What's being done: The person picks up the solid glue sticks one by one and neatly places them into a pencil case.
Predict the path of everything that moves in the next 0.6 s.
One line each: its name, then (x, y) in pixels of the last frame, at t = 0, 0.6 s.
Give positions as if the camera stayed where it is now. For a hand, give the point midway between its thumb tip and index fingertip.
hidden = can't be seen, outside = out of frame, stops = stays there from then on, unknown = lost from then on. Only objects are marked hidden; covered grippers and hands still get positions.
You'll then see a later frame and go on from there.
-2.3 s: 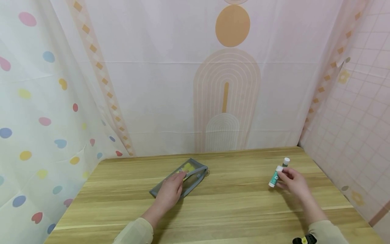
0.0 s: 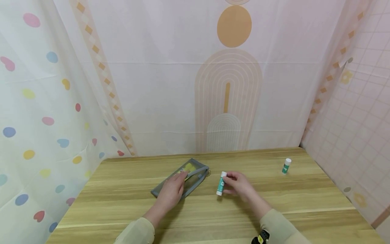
green and white glue stick: (221, 184) (212, 184)
right hand: (214, 177) (204, 177)

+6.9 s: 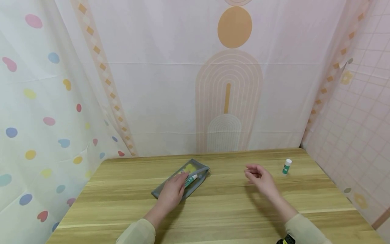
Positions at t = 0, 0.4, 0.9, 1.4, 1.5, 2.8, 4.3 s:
right hand: (236, 168) (242, 169) (254, 168) (262, 166) (264, 166) (282, 161) (277, 163)

